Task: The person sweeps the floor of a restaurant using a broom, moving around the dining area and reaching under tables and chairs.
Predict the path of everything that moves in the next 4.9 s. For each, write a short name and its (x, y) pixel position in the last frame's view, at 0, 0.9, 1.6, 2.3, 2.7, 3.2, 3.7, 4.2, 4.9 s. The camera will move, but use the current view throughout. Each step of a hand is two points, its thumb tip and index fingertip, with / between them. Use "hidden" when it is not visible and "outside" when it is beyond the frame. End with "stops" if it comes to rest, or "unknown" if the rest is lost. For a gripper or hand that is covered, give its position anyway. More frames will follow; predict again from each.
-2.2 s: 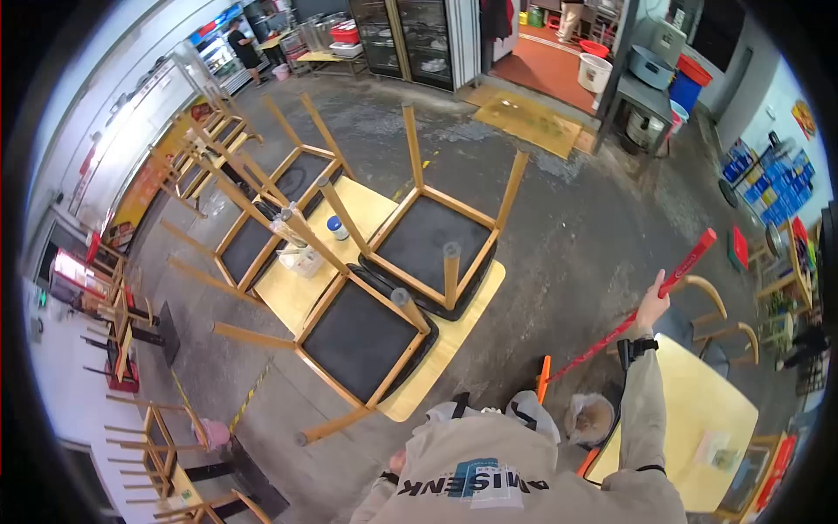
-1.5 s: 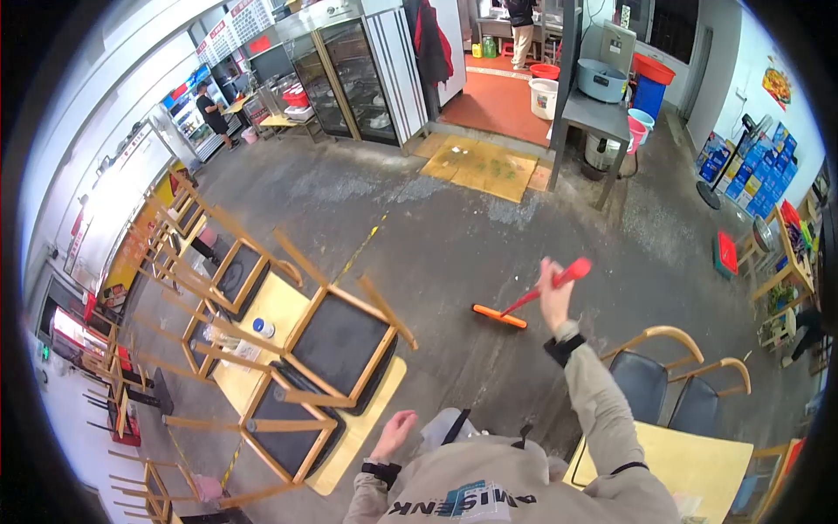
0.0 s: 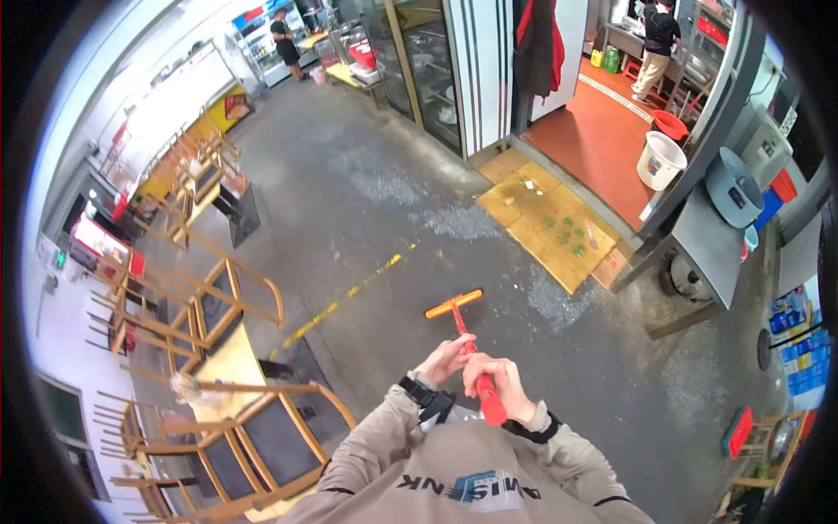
red-handled broom with orange head: (463, 333) (458, 161) (455, 179) (496, 278) (484, 274) (465, 243) (495, 325) (414, 222) (415, 243)
left hand: (466, 337)/(471, 347) (464, 190)/(462, 196) (457, 212)/(456, 211) (521, 340)/(512, 338) (503, 325)/(502, 326) (467, 277)/(474, 269) (537, 394)/(524, 397) (440, 261)/(437, 263) (433, 273)/(433, 272)
right hand: (503, 366)/(473, 392) (456, 182)/(455, 185) (452, 204)/(444, 213) (533, 362)/(529, 378) (533, 355)/(535, 367) (491, 288)/(490, 302) (551, 426)/(554, 441) (461, 280)/(466, 292) (448, 281)/(448, 293)

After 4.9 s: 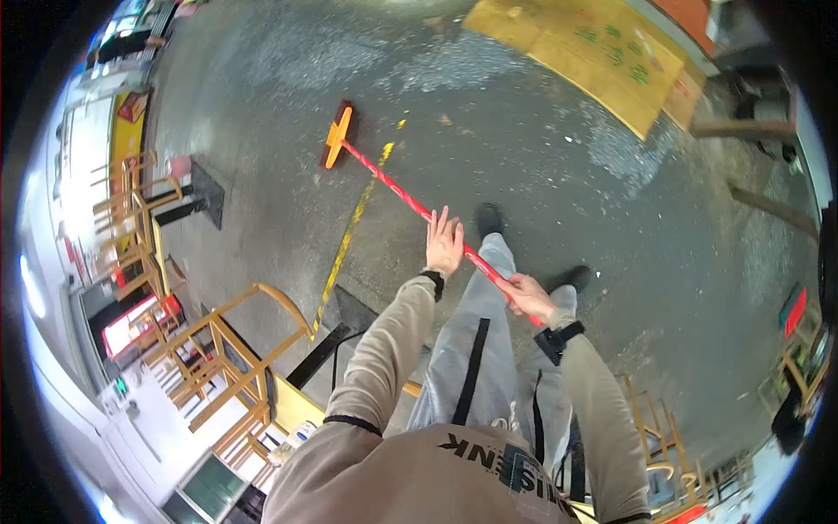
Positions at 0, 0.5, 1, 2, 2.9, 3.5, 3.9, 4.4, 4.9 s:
red-handled broom with orange head: (407, 199) (602, 318) (602, 287) (599, 316) (554, 272) (602, 339) (609, 233) (583, 290) (607, 271)
left hand: (460, 230)/(458, 221) (641, 393)/(628, 390) (641, 375)/(632, 376) (633, 406)/(623, 402) (578, 316)/(577, 295) (629, 457)/(621, 448) (624, 316)/(617, 305) (561, 444)/(558, 427) (571, 421)/(566, 410)
right hand: (497, 279)/(502, 293) (648, 440)/(646, 446) (644, 421)/(646, 425) (634, 454)/(632, 459) (600, 347)/(598, 353) (636, 476)/(637, 477) (624, 360)/(618, 370) (537, 483)/(528, 494) (527, 477)/(543, 475)

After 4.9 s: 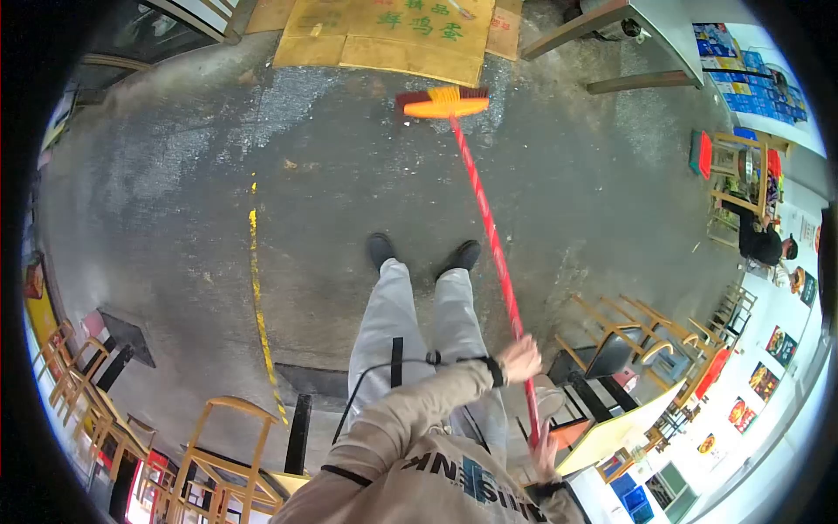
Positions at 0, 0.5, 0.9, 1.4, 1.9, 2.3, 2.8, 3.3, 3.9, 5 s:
red-handled broom with orange head: (488, 223) (471, 176) (465, 184) (473, 248) (482, 342) (521, 275) (584, 212) (538, 280) (499, 353) (614, 251)
left hand: (535, 369)/(523, 362) (473, 267)/(458, 261) (460, 312)/(451, 315) (492, 371)/(486, 372) (533, 462)/(532, 464) (540, 426)/(535, 430) (556, 313)/(544, 320) (522, 398)/(513, 403) (515, 477)/(511, 480) (580, 345)/(568, 349)
right hand: (531, 436)/(543, 426) (464, 293)/(453, 298) (510, 282)/(505, 292) (471, 292)/(474, 279) (485, 380)/(488, 381) (516, 329)/(517, 338) (552, 231)/(554, 215) (519, 306)/(517, 307) (491, 398)/(493, 398) (585, 266)/(595, 257)

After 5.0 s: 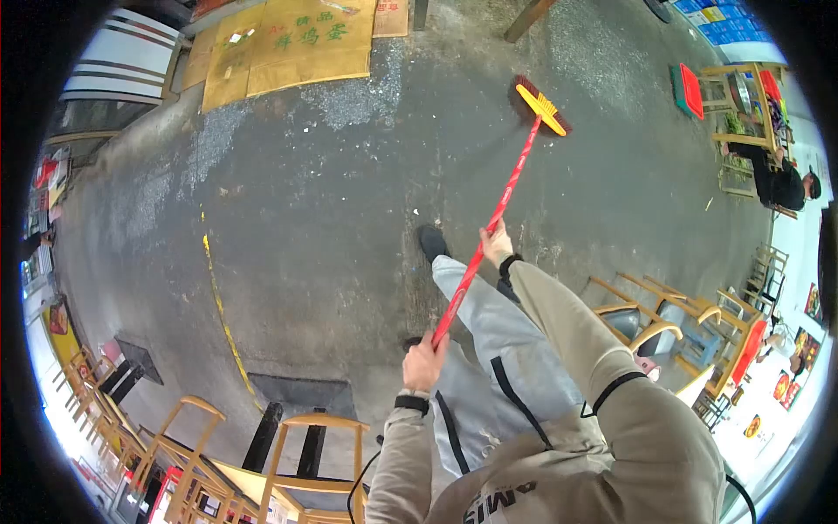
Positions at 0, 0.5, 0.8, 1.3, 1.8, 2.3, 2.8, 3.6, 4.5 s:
red-handled broom with orange head: (505, 196) (436, 298) (397, 365) (332, 323) (337, 188) (391, 194) (310, 197) (206, 230) (328, 232)
left hand: (446, 337)/(433, 343) (400, 434)/(392, 436) (420, 503)/(419, 507) (401, 467)/(406, 472) (424, 319)/(422, 315) (538, 278)/(530, 270) (446, 287)/(443, 289) (265, 244)/(262, 232) (437, 293)/(436, 296)
right hand: (481, 229)/(500, 215) (426, 317)/(445, 298) (411, 406)/(418, 391) (358, 375)/(360, 356) (409, 261)/(413, 259) (537, 334)/(549, 334) (455, 325)/(472, 326) (291, 258)/(307, 256) (519, 343)/(536, 356)

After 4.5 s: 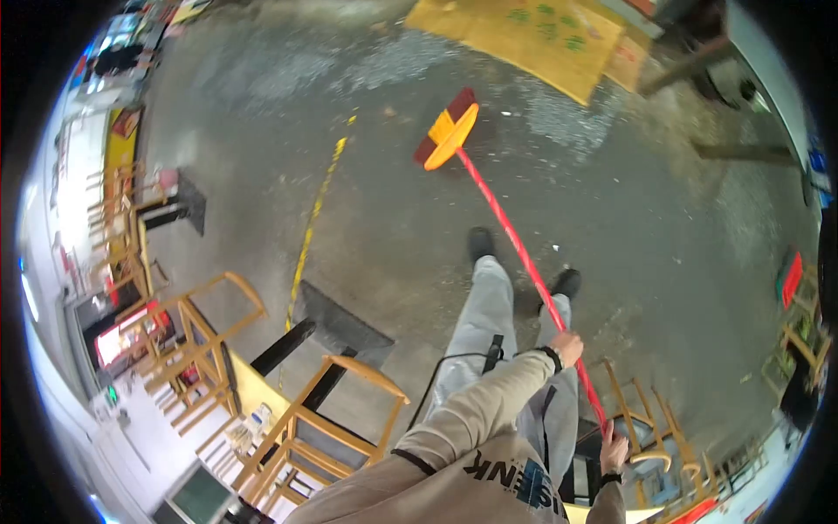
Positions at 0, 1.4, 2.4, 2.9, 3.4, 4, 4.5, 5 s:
red-handled broom with orange head: (515, 241) (483, 242) (457, 252) (392, 213) (323, 225) (512, 300) (415, 184) (464, 189)
left hand: (574, 351)/(570, 351) (555, 370)/(548, 367) (545, 342)/(536, 337) (472, 261)/(470, 262) (358, 251)/(357, 238) (589, 402)/(578, 396) (470, 239)/(465, 236) (507, 248)/(509, 228)
right hand: (609, 422)/(607, 435) (595, 437)/(592, 453) (602, 388)/(607, 404) (555, 314)/(564, 311) (391, 273)/(404, 283) (634, 474)/(630, 489) (537, 304)/(543, 318) (552, 292)/(560, 295)

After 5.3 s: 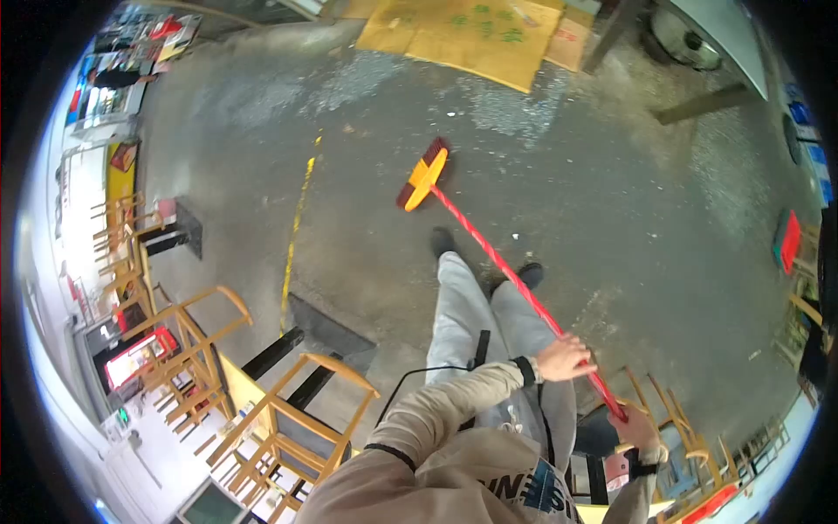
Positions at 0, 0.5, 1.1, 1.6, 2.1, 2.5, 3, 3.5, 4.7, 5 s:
red-handled broom with orange head: (501, 265) (492, 253) (418, 281) (415, 321) (434, 304) (496, 244) (458, 343) (432, 382) (502, 350) (451, 392)
left hand: (589, 366)/(577, 361) (570, 373)/(555, 367) (435, 353)/(425, 341) (415, 458)/(418, 458) (428, 468)/(426, 474) (460, 380)/(452, 379) (406, 451)/(403, 449) (390, 498)/(385, 501) (431, 434)/(423, 433) (389, 473)/(383, 472)
right hand: (606, 413)/(614, 412) (570, 430)/(578, 436) (434, 395)/(436, 400) (413, 363)/(422, 369) (428, 378)/(429, 387) (492, 267)/(504, 260) (445, 368)/(455, 362) (407, 428)/(409, 431) (469, 369)/(485, 365) (415, 424)/(423, 419)

